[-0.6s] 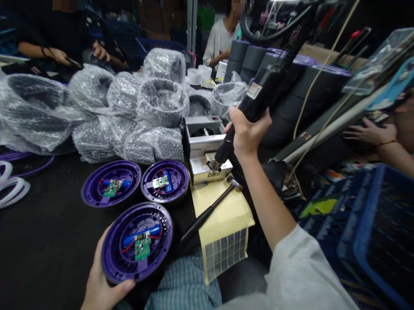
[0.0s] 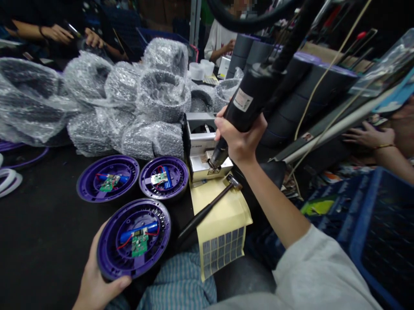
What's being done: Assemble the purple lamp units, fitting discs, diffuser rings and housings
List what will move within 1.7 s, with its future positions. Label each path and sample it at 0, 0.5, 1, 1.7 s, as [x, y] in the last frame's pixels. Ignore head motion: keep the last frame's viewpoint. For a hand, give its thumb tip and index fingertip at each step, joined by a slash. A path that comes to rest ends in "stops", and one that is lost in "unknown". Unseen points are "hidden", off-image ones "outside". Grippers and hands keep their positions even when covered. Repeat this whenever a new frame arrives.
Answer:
black electric screwdriver: [245, 105] [224, 110] [146, 208] hidden
left hand: [133, 263]/[107, 220] [133, 267]/[112, 218] [134, 273]/[111, 217] [135, 271]/[111, 218]
right hand: [215, 116]/[227, 112] [197, 119]/[210, 114] [96, 212]/[117, 198] unknown

